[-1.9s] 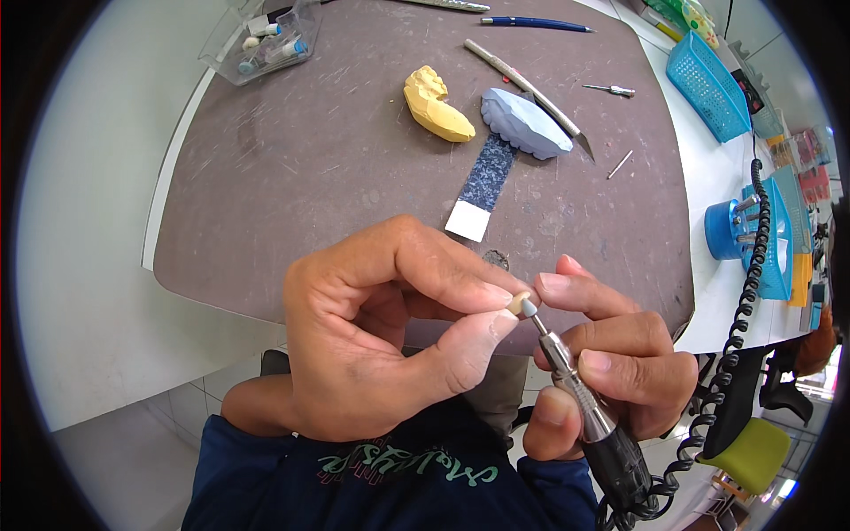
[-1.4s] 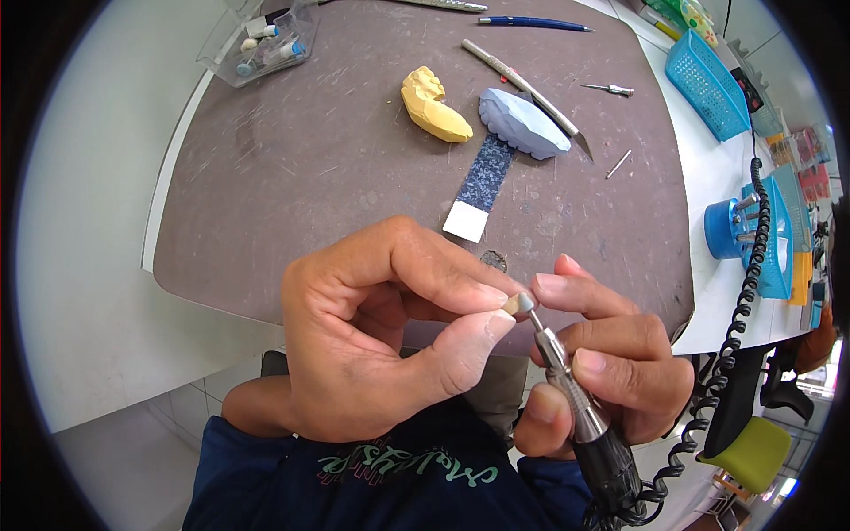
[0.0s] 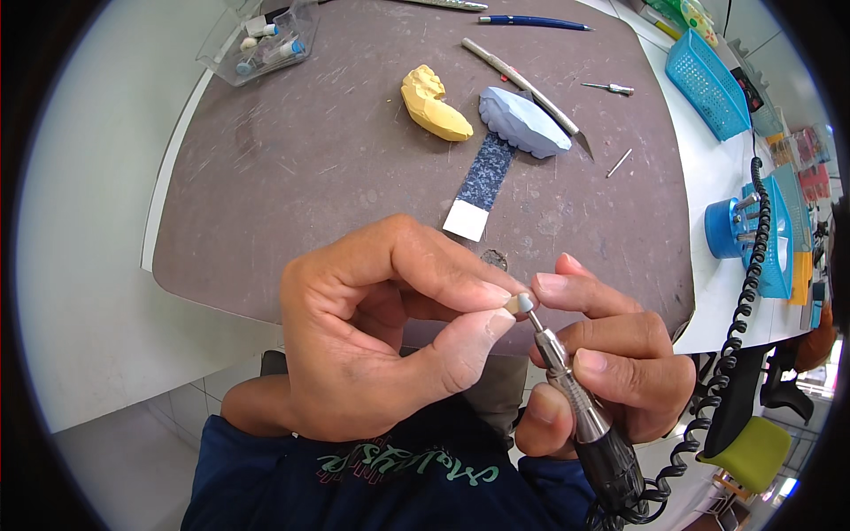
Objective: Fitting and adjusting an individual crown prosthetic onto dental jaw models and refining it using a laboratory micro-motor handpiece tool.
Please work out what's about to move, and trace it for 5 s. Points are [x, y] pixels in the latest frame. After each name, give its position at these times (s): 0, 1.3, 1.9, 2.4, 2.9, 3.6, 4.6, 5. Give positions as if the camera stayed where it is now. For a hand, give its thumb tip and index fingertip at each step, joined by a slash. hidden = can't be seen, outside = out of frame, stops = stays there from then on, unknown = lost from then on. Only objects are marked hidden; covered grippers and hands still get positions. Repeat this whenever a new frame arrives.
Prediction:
black and silver micro-motor handpiece: [590, 421] [597, 417] [597, 418] [597, 423] [598, 419] [604, 410] [597, 422] [602, 414]
right hand: [511, 419]/[598, 351] [525, 416]/[605, 345] [523, 416]/[604, 344] [514, 421]/[599, 342] [519, 413]/[596, 341] [537, 406]/[602, 330] [516, 412]/[594, 342] [528, 408]/[601, 333]

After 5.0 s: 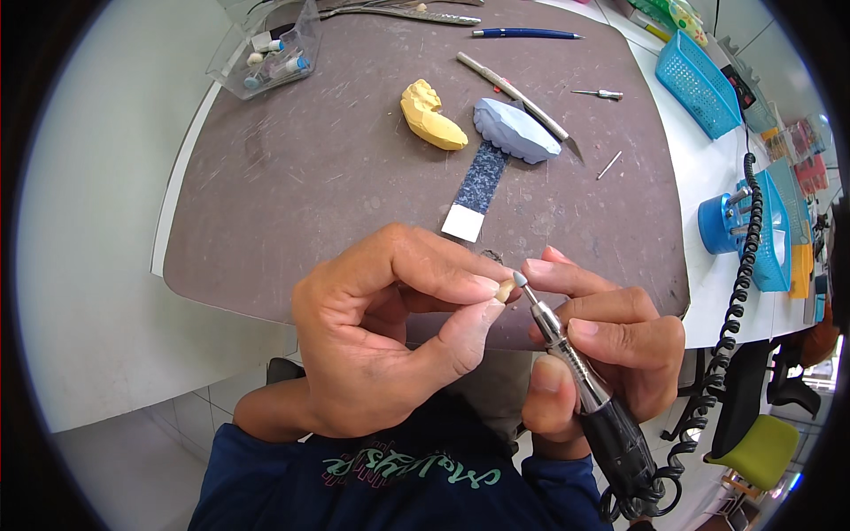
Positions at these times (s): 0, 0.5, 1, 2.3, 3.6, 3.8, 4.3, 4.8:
small tooth-colored dental crown: [505, 289] [508, 285] [505, 283] [527, 293] [508, 280] [506, 284] [495, 281] [492, 279]
black and silver micro-motor handpiece: [594, 397] [590, 405] [594, 403] [617, 364] [617, 398] [609, 401] [594, 403] [586, 408]
left hand: [481, 306]/[472, 287] [479, 307]/[475, 290] [479, 303]/[473, 287] [506, 304]/[507, 275] [491, 286]/[500, 263] [486, 290]/[490, 270] [475, 278]/[482, 261] [487, 302]/[468, 256]
right hand: [522, 392]/[591, 321] [519, 397]/[586, 329] [525, 398]/[587, 327] [527, 301]/[582, 291] [544, 364]/[623, 318] [532, 365]/[615, 320] [508, 367]/[596, 332] [504, 371]/[591, 342]

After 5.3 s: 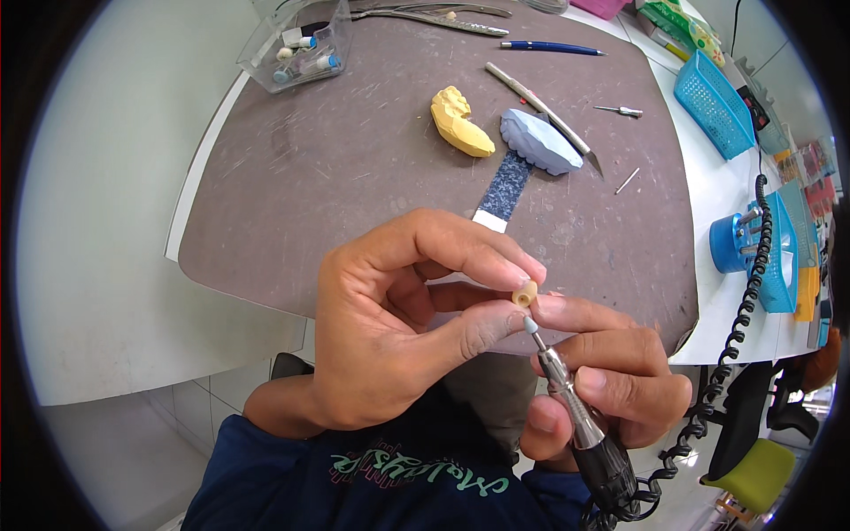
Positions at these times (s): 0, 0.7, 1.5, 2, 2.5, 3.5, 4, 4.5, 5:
small tooth-colored dental crown: [525, 293] [519, 308] [523, 312] [520, 310] [521, 313] [520, 305] [531, 316] stops
black and silver micro-motor handpiece: [587, 430] [594, 423] [593, 421] [595, 422] [593, 420] [620, 408] [623, 373] stops
left hand: [519, 322]/[498, 269] [513, 330]/[497, 292] [518, 336]/[500, 301] [515, 328]/[495, 297] [516, 332]/[495, 302] [511, 318]/[486, 293] [513, 315]/[502, 291] [521, 319]/[505, 297] [522, 324]/[506, 296]
right hand: [505, 402]/[593, 367] [513, 396]/[601, 358] [514, 394]/[596, 354] [511, 399]/[598, 358] [512, 396]/[595, 355] [548, 372]/[633, 332] [515, 341]/[606, 283] [516, 346]/[606, 289] [517, 346]/[596, 287]

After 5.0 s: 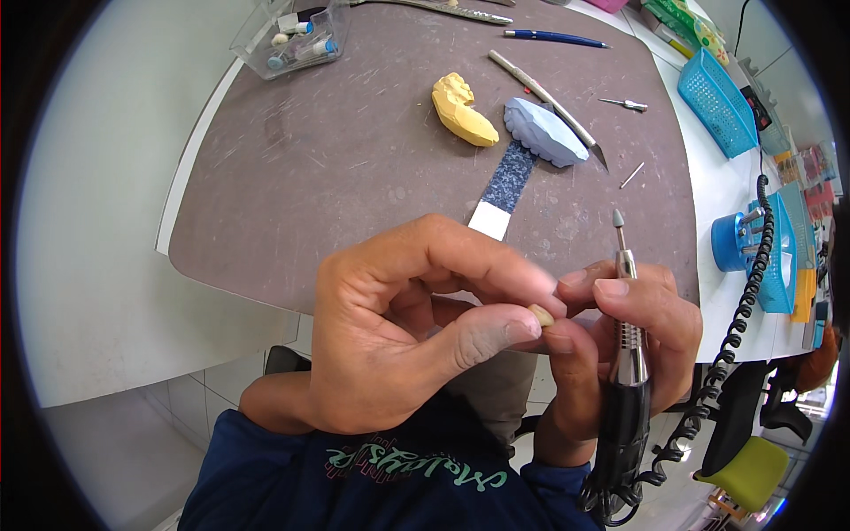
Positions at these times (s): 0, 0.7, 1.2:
small tooth-colored dental crown: [541, 316] [522, 173] [500, 84]
black and silver micro-motor handpiece: [628, 374] [676, 151] [646, 102]
left hand: [531, 322]/[514, 293] [421, 153]/[420, 137] [485, 107]/[495, 45]
right hand: [524, 344]/[607, 284] [670, 191]/[680, 188] [646, 135]/[666, 101]

